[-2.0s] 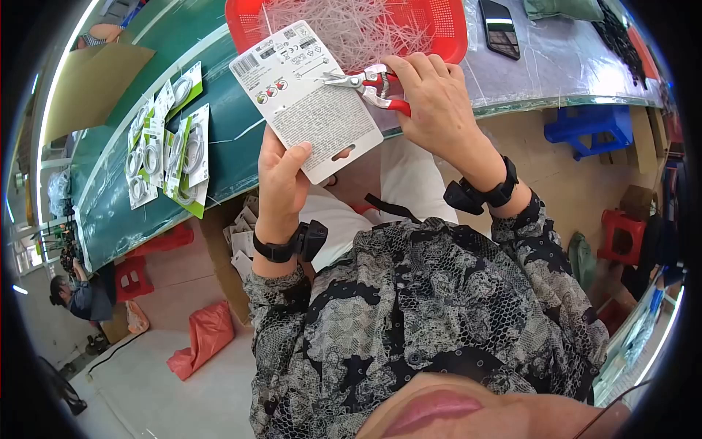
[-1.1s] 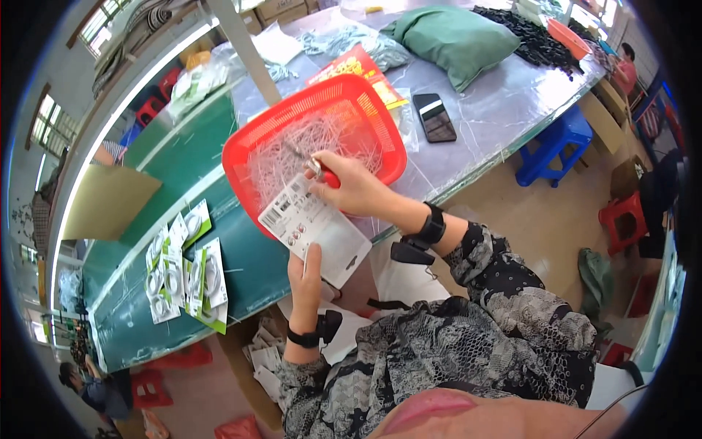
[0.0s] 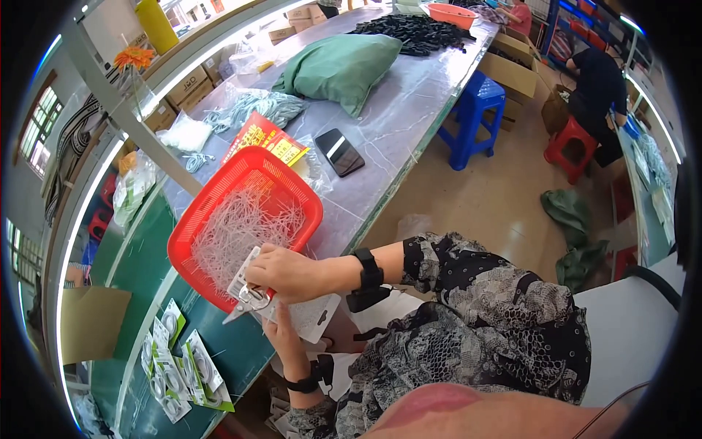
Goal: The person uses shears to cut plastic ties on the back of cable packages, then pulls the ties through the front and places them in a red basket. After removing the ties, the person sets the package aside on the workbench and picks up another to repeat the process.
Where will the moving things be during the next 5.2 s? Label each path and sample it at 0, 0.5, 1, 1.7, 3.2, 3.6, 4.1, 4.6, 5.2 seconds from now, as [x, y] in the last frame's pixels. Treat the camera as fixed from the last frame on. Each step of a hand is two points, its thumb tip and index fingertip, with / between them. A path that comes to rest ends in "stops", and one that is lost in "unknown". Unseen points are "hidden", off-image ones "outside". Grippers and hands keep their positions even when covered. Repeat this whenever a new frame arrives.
red-handled shears: [252, 300] [262, 298] [292, 247] [271, 248] [269, 281] [252, 298] [256, 293] [231, 278] [261, 237]
green and white cable package: [283, 296] [293, 315] [257, 290] [271, 288] [223, 329] [232, 322] [240, 313] [263, 308] [262, 398]
left hand: [280, 304]/[280, 296] [279, 322]/[278, 304] [255, 310]/[247, 290] [271, 303]/[260, 282] [219, 290]/[241, 293] [226, 291]/[249, 287] [230, 296]/[249, 291] [259, 278]/[276, 286] [258, 362]/[273, 374]
right hand: [264, 287]/[258, 279] [278, 292]/[265, 284] [310, 249]/[289, 234] [294, 245]/[274, 228] [289, 277]/[264, 267] [272, 285]/[245, 275] [276, 285]/[257, 275] [230, 295]/[215, 281] [264, 266]/[249, 253]

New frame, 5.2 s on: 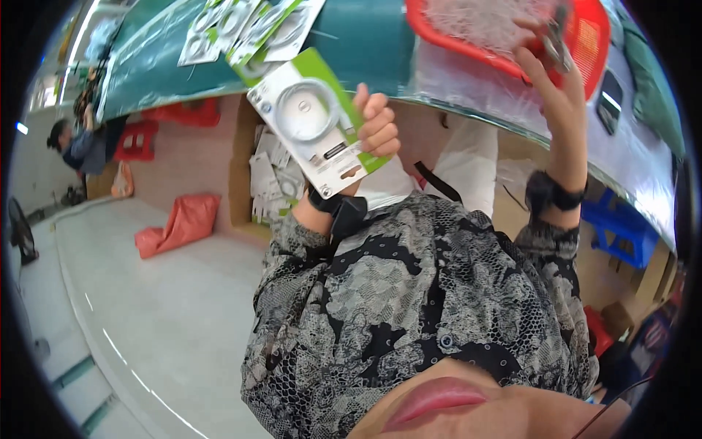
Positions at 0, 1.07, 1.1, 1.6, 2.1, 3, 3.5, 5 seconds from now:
red-handled shears: [556, 46] [538, 96] [535, 97] [495, 62] [505, 68] [517, 49] [522, 53] [504, 70]
green and white cable package: [263, 29] [255, 2] [256, 15] [448, 32] [467, 41] [485, 52] [496, 58] [490, 42]
left hand: [361, 88]/[365, 116] [257, 31]/[250, 18] [251, 25]/[251, 18] [376, 20]/[416, 22] [422, 43]/[438, 31] [454, 52]/[462, 40] [462, 56]/[470, 44] [485, 52]/[487, 35]
right hand: [520, 55]/[520, 29] [514, 104]/[511, 71] [511, 104]/[508, 70] [512, 88]/[518, 55] [520, 92]/[526, 69] [526, 73]/[532, 51] [534, 79]/[540, 62] [518, 91]/[523, 73]

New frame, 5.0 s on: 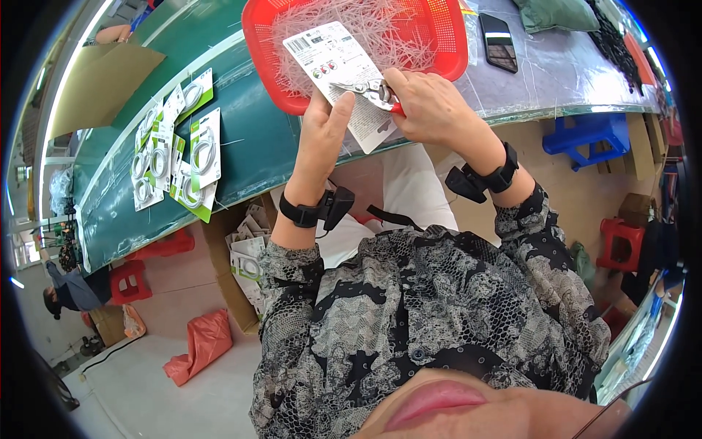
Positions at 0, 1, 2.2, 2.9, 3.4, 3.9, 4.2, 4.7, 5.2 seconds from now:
red-handled shears: [377, 94] [352, 78] [373, 35] [300, 69] [279, 101] [348, 44] [396, 14] [374, 249] [364, 173]
green and white cable package: [341, 86] [282, 101] [324, 108] [258, 196] [295, 175] [257, 241] [251, 276] hidden hidden
green and white cable package: [205, 148] [205, 148] [205, 148] [205, 148] [205, 148] [205, 148] [205, 148] [205, 148] [188, 136]
left hand: [347, 94]/[346, 74] [293, 91]/[328, 90] [330, 96]/[365, 107] [252, 194]/[278, 184] [291, 170]/[313, 163] [246, 233]/[270, 227] [228, 283]/[219, 282] [230, 160]/[192, 146] [159, 175]/[189, 130]
right hand: [399, 104]/[394, 86] [380, 92]/[372, 57] [351, 67]/[351, 48] [282, 108]/[277, 91] [270, 135]/[269, 118] outside [392, 28]/[385, 27] [379, 263]/[358, 246] [371, 205]/[347, 158]

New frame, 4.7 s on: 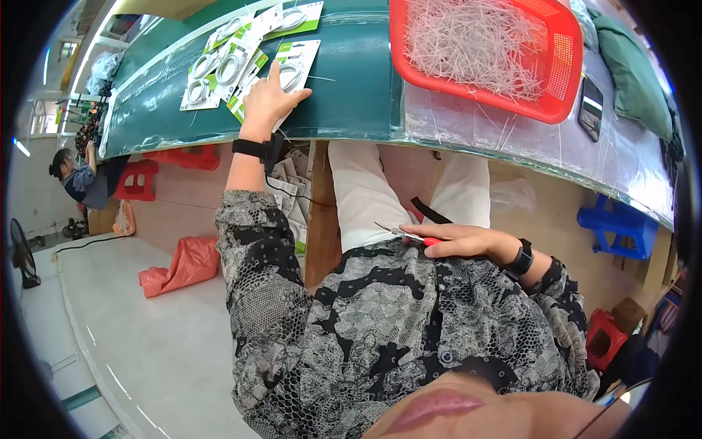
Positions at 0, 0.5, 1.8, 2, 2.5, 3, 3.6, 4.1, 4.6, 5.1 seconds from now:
red-handled shears: [422, 239] [460, 166] [486, 114] [485, 116] [481, 117] [492, 112] [489, 96] [519, 85] [526, 80] [492, 120]
green and white cable package: [292, 68] [290, 51] [433, 56] [438, 57] [445, 61] [452, 71] [465, 77] [454, 41] [459, 74] [403, 60]
left hand: [308, 96]/[272, 67] [246, 74]/[290, 46] [404, 59]/[440, 44] [414, 61]/[446, 48] [422, 64]/[456, 54] [429, 73]/[460, 66] [448, 87]/[476, 81] [469, 98]/[441, 35] [455, 94]/[447, 63] [389, 59]/[418, 48]
right hand: [425, 255]/[405, 231] [454, 198]/[448, 145] [494, 143]/[508, 98] [494, 143]/[507, 98] [489, 144]/[502, 100] [494, 140]/[506, 102] [494, 122]/[511, 82] [518, 109]/[535, 83] [499, 105]/[499, 69] [499, 146]/[514, 100]

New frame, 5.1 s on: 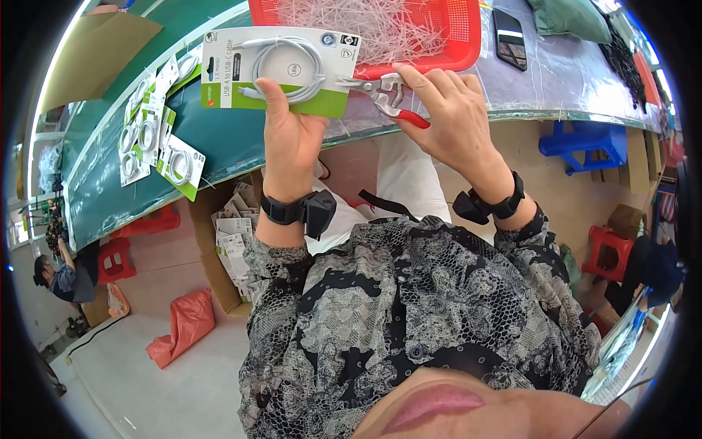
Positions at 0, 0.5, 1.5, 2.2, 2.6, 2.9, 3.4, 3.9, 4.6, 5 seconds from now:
red-handled shears: [386, 93] [379, 93] [393, 81] [342, 110] [345, 40] [307, 48] [297, 88] outside [400, 64] [328, 124]
green and white cable package: [280, 71] [285, 77] [301, 78] [303, 82] [259, 100] [221, 156] [227, 134] [212, 268] hidden hidden
green and white cable package: [181, 166] [181, 166] [181, 166] [181, 166] [181, 166] [181, 166] [181, 166] [181, 166] [173, 201] [229, 160]
left hand: [256, 80]/[291, 53] [273, 82]/[300, 58] [284, 81]/[315, 58] [303, 95]/[332, 74] [299, 126]/[289, 100] [251, 162]/[240, 141] [268, 137]/[250, 124] [196, 266]/[179, 270] [179, 193]/[183, 187] [220, 146]/[253, 110]
right hand: [407, 116]/[401, 64] [405, 109]/[391, 61] [421, 92]/[392, 45] [368, 102]/[332, 79] [321, 59]/[314, 27] [304, 65]/[290, 36] [282, 118]/[275, 94] [416, 14]/outside [392, 88]/[379, 44] [354, 136]/[333, 97]

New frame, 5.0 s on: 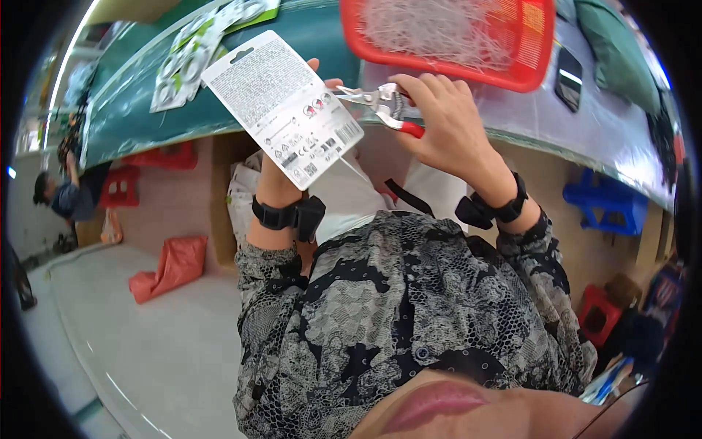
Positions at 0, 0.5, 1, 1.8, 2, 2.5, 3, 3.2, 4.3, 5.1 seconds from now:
red-handled shears: [387, 104] [423, 92] [454, 75] [512, 91] [465, 90] [497, 69] [447, 90] [445, 89] [487, 65] [449, 79]
green and white cable package: [282, 109] [356, 75] [373, 30] [357, 29] [385, 37] [361, 40] [376, 27] [382, 27] [417, 24] [377, 16]
clear plastic tie: [355, 171] [420, 155] [442, 79] [434, 86] [444, 96] hidden hidden hidden hidden hidden
left hand: [273, 93]/[314, 68] [354, 65]/[386, 49] [375, 21]/[400, 11] [348, 12]/outside [382, 28]/[412, 2] [380, 34]/[390, 6] [381, 19]/outside [388, 21]/outside [393, 37]/[390, 16] [374, 35]/[343, 5]
right hand: [408, 124]/[400, 80] [437, 116]/[435, 75] [464, 98]/[468, 64] [479, 107]/[480, 88] [448, 99]/[449, 82] [460, 85]/[461, 62] [447, 107]/[459, 75] [445, 108]/[454, 77] [464, 74]/[470, 63] [455, 97]/[469, 58]

